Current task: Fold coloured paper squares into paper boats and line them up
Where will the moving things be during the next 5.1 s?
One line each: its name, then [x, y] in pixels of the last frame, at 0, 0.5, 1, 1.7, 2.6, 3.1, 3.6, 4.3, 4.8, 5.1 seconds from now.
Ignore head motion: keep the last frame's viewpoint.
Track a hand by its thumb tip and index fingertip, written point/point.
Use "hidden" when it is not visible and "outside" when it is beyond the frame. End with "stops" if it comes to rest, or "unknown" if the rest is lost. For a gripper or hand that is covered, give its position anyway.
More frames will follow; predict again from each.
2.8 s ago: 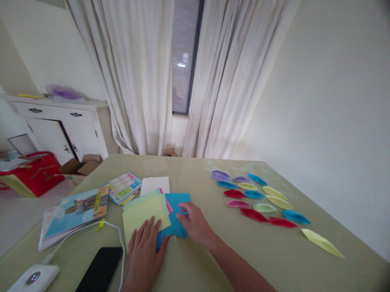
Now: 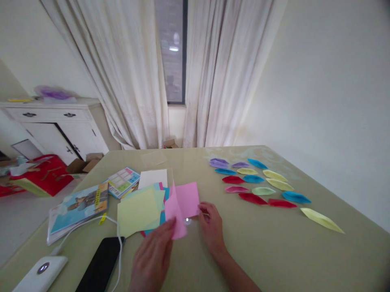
pink paper sheet: [175, 214] [196, 273] [200, 288] [201, 286] [201, 285] [201, 285] [201, 288] [201, 282] stops
right hand: [198, 208]/[197, 207] outside/[202, 288] [218, 291]/outside [217, 279]/[217, 287] [220, 278]/[218, 283] [219, 276]/[217, 281] [220, 277]/[217, 280] stops

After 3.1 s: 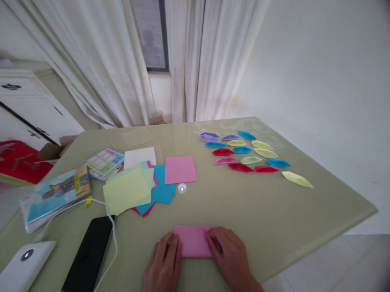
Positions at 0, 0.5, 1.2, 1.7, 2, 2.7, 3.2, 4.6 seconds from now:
left hand: [168, 250]/[180, 240] [173, 260]/[184, 250] [176, 251]/[180, 237] [176, 249]/[182, 236] [177, 248]/[181, 237] [177, 248]/[180, 235] [177, 254]/[181, 239] [185, 256]/[197, 232]
right hand: [209, 234]/[208, 237] [210, 235]/[208, 236] [210, 236]/[207, 235] [210, 234]/[207, 234] [211, 235]/[207, 235] [211, 236]/[207, 235] [210, 235]/[209, 235] [214, 224]/[216, 226]

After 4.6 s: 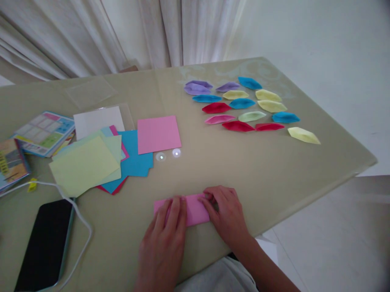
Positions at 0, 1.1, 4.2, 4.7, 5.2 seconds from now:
pink paper sheet: [186, 211] [187, 207] [189, 199] stops
left hand: [169, 226]/[184, 202] [183, 219]/[189, 200] unknown
right hand: [202, 195]/[204, 195] [196, 252]/[192, 226] unknown

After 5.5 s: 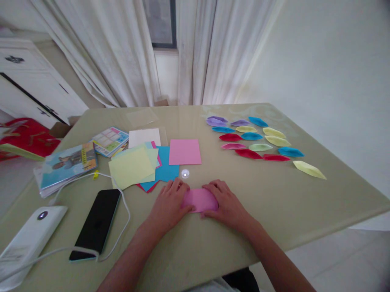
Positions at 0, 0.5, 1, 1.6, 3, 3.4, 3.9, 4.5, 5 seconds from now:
pink paper sheet: [199, 200] [196, 193] stops
left hand: [190, 205]/[189, 192] [185, 191]/[188, 187] [183, 194]/[192, 195] [188, 197]/[192, 200] [189, 195]/[190, 190] [189, 196]/[191, 192] [184, 212]/[194, 195] stops
right hand: [200, 217]/[201, 189] [207, 190]/[204, 182] [210, 191]/[204, 190] [203, 212]/[201, 201] [206, 185]/[209, 190] stops

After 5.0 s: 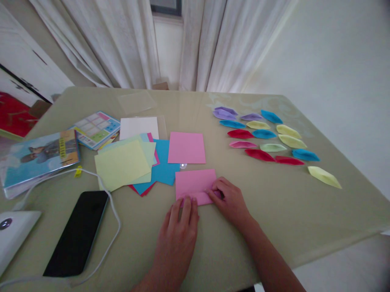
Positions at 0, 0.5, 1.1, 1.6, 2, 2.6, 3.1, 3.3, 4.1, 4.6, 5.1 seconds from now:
pink paper sheet: [196, 187] [196, 187] [196, 187] [196, 187] [196, 187] [197, 187] [200, 201] [195, 223] [208, 224] [207, 222] [209, 217]
left hand: [187, 218]/[194, 201] [190, 217]/[197, 200] [187, 223]/[198, 202] [185, 223]/[199, 201] [186, 222]/[199, 201] [179, 226]/[186, 208] [198, 227]/[201, 211] [205, 260]/[213, 242] [199, 243]/[205, 231] [203, 240]/[200, 229] [196, 216]/[196, 221]
right hand: [209, 189]/[214, 196] [210, 190]/[214, 195] [219, 191]/[220, 195] [219, 191]/[221, 195] [229, 197]/[223, 193] [211, 229]/[215, 202] [220, 218]/[217, 201] [216, 233]/[208, 220] [221, 239]/[214, 232] [218, 230]/[215, 231] [223, 219]/[223, 228]

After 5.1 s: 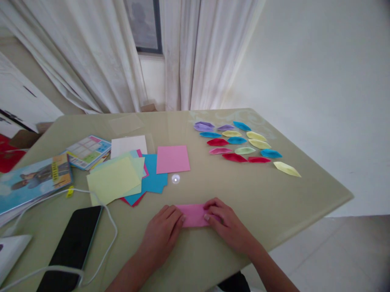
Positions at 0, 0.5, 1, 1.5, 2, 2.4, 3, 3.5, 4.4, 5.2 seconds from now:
left hand: [183, 216]/[185, 222] [184, 219]/[182, 225] [185, 245]/[193, 228] [192, 246]/[193, 228] [192, 247]/[193, 229] [192, 246]/[193, 228] [192, 243]/[193, 225] [192, 244]/[193, 224] [188, 243]/[193, 224] [188, 242]/[193, 224]
right hand: [206, 214]/[207, 223] [206, 222]/[207, 228] [206, 219]/[207, 222] [202, 220]/[194, 211] [200, 221]/[193, 213] [201, 221]/[193, 213] [201, 219]/[193, 213] [200, 218]/[193, 213] [200, 217]/[193, 213] [206, 215]/[198, 210]

